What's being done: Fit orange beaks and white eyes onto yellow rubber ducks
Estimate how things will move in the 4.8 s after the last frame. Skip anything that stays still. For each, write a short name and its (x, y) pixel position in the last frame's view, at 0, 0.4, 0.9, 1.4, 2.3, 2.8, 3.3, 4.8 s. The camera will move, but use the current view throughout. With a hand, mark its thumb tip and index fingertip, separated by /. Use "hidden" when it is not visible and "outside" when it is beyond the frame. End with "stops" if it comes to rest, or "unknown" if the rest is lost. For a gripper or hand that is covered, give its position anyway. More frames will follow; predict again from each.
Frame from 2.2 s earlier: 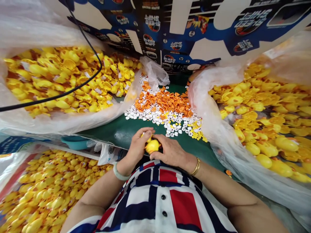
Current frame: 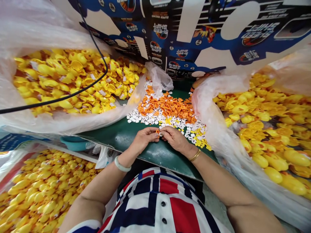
orange duck beak: (158, 133) (158, 135) (159, 135) (160, 130) (164, 130) (173, 137) (172, 138) hidden
white duck eye piece: (161, 134) (161, 132) (162, 130) (162, 128) (165, 126) (172, 133) (172, 134) hidden
yellow duck body with white insert: hidden hidden hidden hidden (122, 96) (164, 139) (165, 142) (157, 129)
left hand: (160, 134)/(159, 130) (159, 138)/(161, 133) (160, 138)/(160, 135) (161, 130)/(160, 129) (131, 104)/(127, 99) (167, 144)/(169, 134) (167, 138)/(171, 134) (157, 118)/(160, 117)
right hand: (162, 132)/(159, 133) (161, 135)/(160, 135) (162, 136)/(161, 137) (161, 135)/(160, 126) (164, 133)/(163, 124) (173, 140)/(172, 134) (171, 141)/(168, 132) (175, 125)/(175, 128)

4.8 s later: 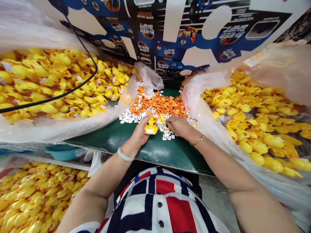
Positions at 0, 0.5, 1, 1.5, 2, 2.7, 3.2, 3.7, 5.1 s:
yellow duck body with white insert: (151, 127) (152, 128) (153, 129) (153, 128) (153, 128) (159, 139) (159, 139) (158, 139) (155, 137)
yellow duck half shell: hidden hidden hidden (235, 120) (182, 146) (163, 138) (162, 138) (161, 138) (159, 139)
left hand: (150, 115)/(153, 115) (151, 117)/(153, 118) (152, 118)/(155, 119) (153, 118)/(156, 118) (152, 117)/(155, 118) (152, 122)/(166, 128) (151, 124)/(164, 129) (150, 124)/(163, 128) (157, 138)/(151, 125)
right hand: (168, 122)/(168, 125) (158, 138)/(156, 138) (179, 125)/(178, 126) (230, 122)/(234, 117) (187, 155)/(184, 146) (164, 147)/(159, 136) (162, 146)/(156, 138) (161, 146)/(155, 139) (155, 145)/(158, 135)

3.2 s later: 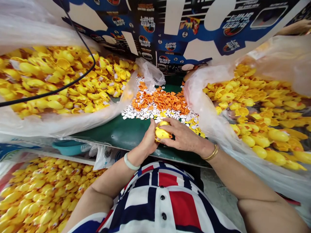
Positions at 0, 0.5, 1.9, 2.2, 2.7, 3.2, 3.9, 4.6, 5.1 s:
yellow duck body with white insert: (160, 133) (160, 132) (157, 130) (156, 134) (155, 139) hidden hidden hidden hidden
yellow duck half shell: (164, 131) (163, 131) (161, 132) (157, 136) (156, 140) hidden hidden hidden hidden
orange duck beak: hidden hidden hidden hidden hidden hidden (156, 135) (149, 135) (150, 133)
left hand: (152, 118)/(166, 123) (152, 118)/(165, 122) (159, 131)/(153, 120) (154, 120)/(155, 119) (158, 126)/(156, 123) (55, 160)/(37, 155) (155, 130)/(158, 131) (150, 136)/(150, 132) (142, 135)/(147, 133)
right hand: (164, 139)/(158, 131) (163, 139)/(157, 133) (157, 139)/(160, 129) (154, 145)/(158, 129) (157, 146)/(155, 135) (164, 119)/(162, 120) (158, 135)/(158, 136) (155, 124)/(156, 124) (155, 131)/(154, 132)

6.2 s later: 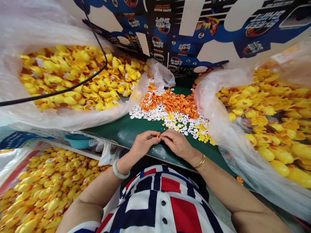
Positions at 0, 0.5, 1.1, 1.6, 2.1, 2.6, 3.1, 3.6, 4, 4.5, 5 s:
orange duck beak: (159, 136) (163, 135) (155, 140) (156, 139) (178, 126) (177, 131) (176, 137) (173, 140) (174, 142) (171, 144) (156, 130)
white duck eye piece: (163, 133) (164, 132) (156, 137) (157, 136) (179, 123) (177, 128) (176, 134) hidden hidden hidden hidden
yellow duck body with white insert: hidden hidden hidden hidden (164, 133) (173, 132) (165, 138) (167, 143) (167, 145) (161, 149) (149, 138)
left hand: (160, 139)/(160, 135) (160, 132)/(161, 133) (113, 106)/(109, 103) (100, 100)/(99, 98) (164, 126)/(163, 123) (178, 142)/(173, 127) (166, 134)/(164, 127) (170, 138)/(171, 132) (169, 134)/(173, 135) (162, 136)/(170, 136) (150, 130)/(155, 122)
right hand: (163, 137)/(160, 139) (163, 137)/(162, 129) (155, 142)/(155, 136) (157, 141)/(155, 135) (177, 128)/(177, 120) (182, 121)/(177, 123) (177, 138)/(175, 129) (173, 142)/(171, 135) (175, 143)/(172, 135) (172, 145)/(166, 136) (163, 124)/(165, 127)

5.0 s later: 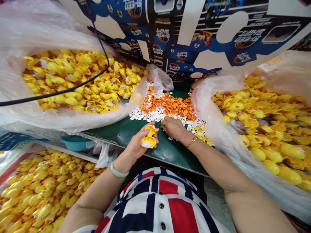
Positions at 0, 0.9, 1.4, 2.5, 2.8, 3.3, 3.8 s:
orange duck beak: (156, 130) (167, 127) (174, 126) (168, 127) (168, 131) hidden hidden
yellow duck body with white insert: (149, 137) (164, 134) (168, 132) (162, 134) (161, 137) (164, 139) (164, 139)
yellow duck half shell: hidden hidden hidden (185, 147) (182, 149) (168, 138) (167, 139)
left hand: (150, 130)/(155, 123) (166, 125)/(165, 124) (171, 124)/(171, 122) (163, 124)/(164, 122) (158, 123)/(166, 127) (159, 124)/(172, 129) (158, 124)/(171, 129)
right hand: (162, 125)/(164, 128) (171, 148)/(164, 143) (234, 129)/(227, 126) (184, 159)/(190, 144) (187, 157)/(178, 149) (166, 148)/(163, 135) (166, 148)/(162, 137)

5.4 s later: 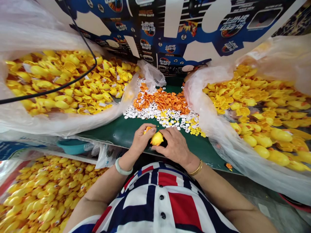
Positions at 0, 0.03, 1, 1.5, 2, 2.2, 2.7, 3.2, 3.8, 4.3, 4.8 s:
orange duck beak: hidden hidden hidden (159, 111) (151, 125) (150, 124) (143, 130) (147, 130) (155, 131) (159, 127) (152, 131)
white duck eye piece: hidden hidden hidden hidden hidden hidden hidden hidden (157, 128) (159, 122) (154, 128)
right hand: (152, 148)/(158, 135) (151, 149)/(157, 135) (162, 108)/(162, 109) (161, 111)/(159, 112) (155, 123)/(155, 125) (158, 118)/(159, 120) (162, 127)/(157, 127) (153, 130)/(155, 132) (157, 129)/(156, 130) (159, 129)/(157, 121) (153, 133)/(152, 127)

